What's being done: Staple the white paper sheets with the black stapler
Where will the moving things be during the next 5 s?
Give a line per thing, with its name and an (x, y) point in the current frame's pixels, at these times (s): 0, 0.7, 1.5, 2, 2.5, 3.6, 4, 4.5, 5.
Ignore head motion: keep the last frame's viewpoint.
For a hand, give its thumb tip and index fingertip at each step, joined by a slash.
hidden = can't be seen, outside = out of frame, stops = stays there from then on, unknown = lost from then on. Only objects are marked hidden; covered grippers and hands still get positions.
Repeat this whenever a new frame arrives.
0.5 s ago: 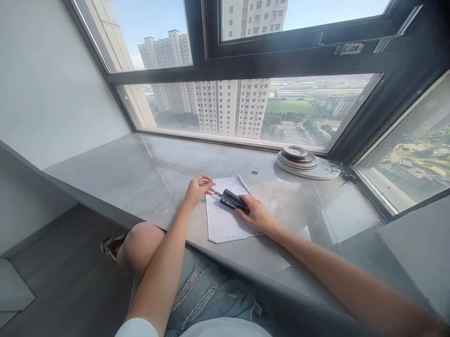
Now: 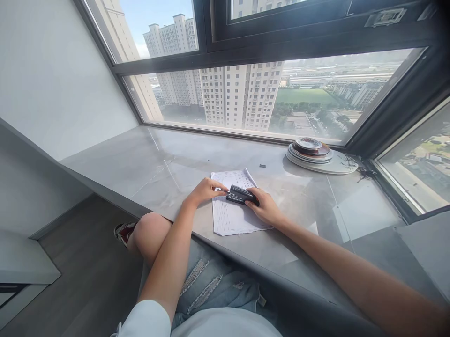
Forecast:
left hand: (227, 194)/(229, 192) (226, 195)/(227, 193) (227, 196)/(228, 181) (230, 202)/(232, 179) (212, 177)/(212, 178) (194, 169)/(197, 171) (191, 170)/(192, 170) (205, 176)/(206, 178) (217, 184)/(221, 185)
right hand: (247, 201)/(244, 195) (247, 202)/(244, 195) (247, 201)/(244, 195) (248, 201)/(245, 195) (254, 205)/(258, 201) (227, 173)/(231, 166) (205, 174)/(208, 167) (235, 176)/(237, 167) (239, 177)/(240, 168)

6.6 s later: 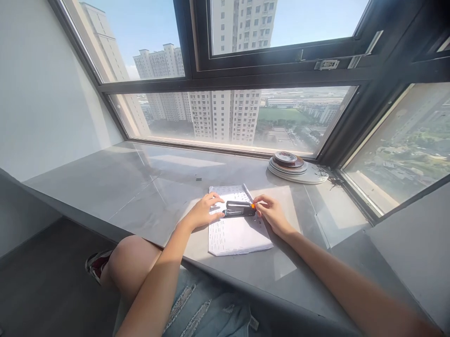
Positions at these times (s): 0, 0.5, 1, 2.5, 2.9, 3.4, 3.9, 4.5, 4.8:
left hand: (224, 214)/(225, 205) (224, 217)/(225, 208) (224, 218)/(224, 209) (221, 205)/(225, 204) (218, 199)/(218, 199) (225, 208)/(227, 201) (230, 230)/(237, 218) (224, 220)/(233, 210) (209, 194)/(212, 198)
right hand: (256, 205)/(254, 204) (253, 205)/(252, 204) (249, 205)/(248, 202) (251, 217)/(246, 224) (252, 211)/(253, 210) (242, 212)/(247, 209) (239, 236)/(231, 239) (252, 214)/(248, 213) (268, 193)/(266, 192)

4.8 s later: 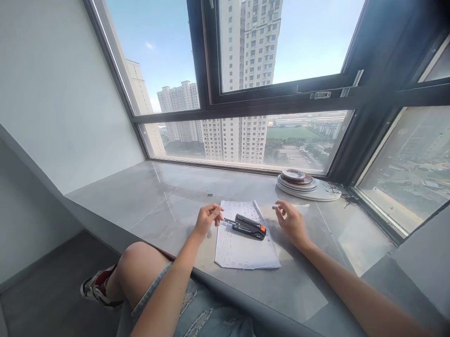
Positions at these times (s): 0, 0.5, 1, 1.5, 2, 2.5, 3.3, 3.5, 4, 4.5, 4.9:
small strip of staples: (210, 195) (210, 195) (210, 195) (214, 201) (219, 209) (226, 218) (228, 225) (227, 228) (227, 231) (228, 231) hidden
left hand: (220, 208)/(223, 213) (213, 203)/(214, 197) (208, 205)/(211, 202) (210, 207)/(216, 204) (205, 215)/(215, 210) (220, 219)/(230, 219) (229, 229)/(228, 221) (231, 233)/(228, 223) (230, 234)/(231, 232) (229, 233)/(231, 231) (227, 226)/(230, 226)
right hand: (277, 209)/(276, 208) (274, 211)/(273, 208) (270, 211)/(267, 207) (263, 203)/(263, 196) (246, 231)/(244, 219) (249, 231)/(245, 220) (248, 237)/(242, 226) stops

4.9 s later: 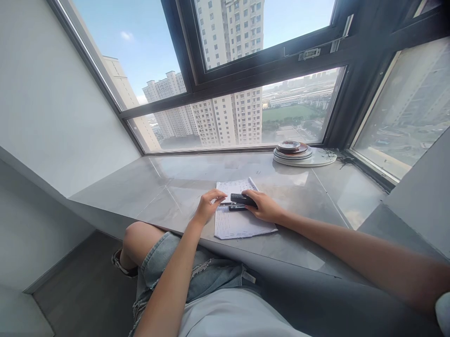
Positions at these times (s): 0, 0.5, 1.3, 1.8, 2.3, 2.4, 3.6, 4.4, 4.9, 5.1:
black stapler: (243, 201) (242, 202) (242, 202) (242, 202) (242, 201) (242, 201) (243, 201) (238, 203) (244, 201) (252, 202)
white paper sheets with writing: (241, 212) (241, 212) (241, 212) (241, 212) (241, 212) (241, 212) (241, 212) (241, 212) (249, 209) (262, 207)
left hand: (226, 198)/(228, 198) (227, 201)/(229, 196) (229, 205)/(230, 203) (229, 205)/(230, 203) (229, 206)/(230, 204) (229, 206)/(230, 204) (226, 204)/(228, 199) (230, 205)/(229, 200) (217, 200)/(221, 201) (217, 200)/(221, 201)
right hand: (247, 206)/(241, 196) (247, 206)/(241, 197) (247, 206)/(241, 196) (247, 206)/(241, 197) (247, 206)/(241, 197) (247, 206)/(241, 197) (247, 205)/(241, 196) (245, 205)/(239, 196) (254, 206)/(257, 201) (263, 206)/(267, 200)

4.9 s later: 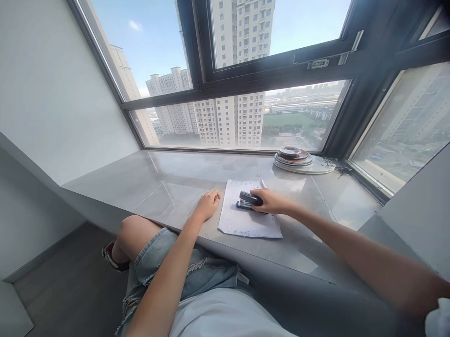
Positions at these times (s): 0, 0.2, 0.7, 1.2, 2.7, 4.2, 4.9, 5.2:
black stapler: (250, 201) (258, 203) (230, 204) (230, 204) (230, 204) (272, 196) (268, 199) (267, 200)
white paper sheets with writing: (248, 211) (262, 210) (263, 210) (232, 206) (243, 212) (237, 207) stops
left hand: (216, 200)/(220, 200) (216, 200)/(220, 201) (215, 199)/(220, 201) (193, 187)/(199, 188) (218, 200)/(221, 198) (219, 199)/(224, 195) (239, 202)/(243, 199) (260, 219)/(263, 208)
right hand: (253, 208)/(256, 204) (263, 208)/(266, 203) (255, 182)/(255, 177) (224, 183)/(224, 177) (245, 183)/(243, 183) (267, 197)/(267, 195) (263, 188)/(274, 200) (263, 189)/(274, 200)

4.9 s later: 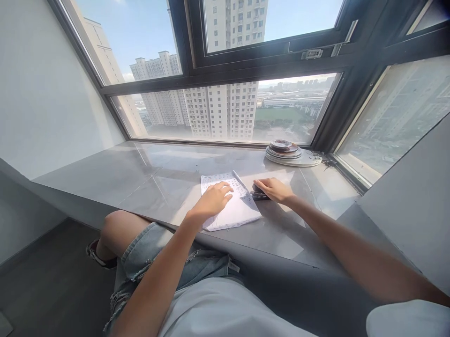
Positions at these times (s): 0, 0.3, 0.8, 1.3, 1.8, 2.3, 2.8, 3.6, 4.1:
white paper sheets with writing: (227, 200) (227, 200) (230, 199) stops
left hand: (230, 195)/(234, 192) (251, 211)/(254, 200) (251, 214)/(258, 203) unknown
right hand: (254, 181)/(265, 192) (255, 182)/(264, 193) (254, 181)/(264, 193) (255, 181)/(262, 193) (255, 182)/(260, 193) (255, 184)/(259, 194) (254, 185)/(258, 194) (254, 186)/(256, 191) (264, 179)/(265, 188)

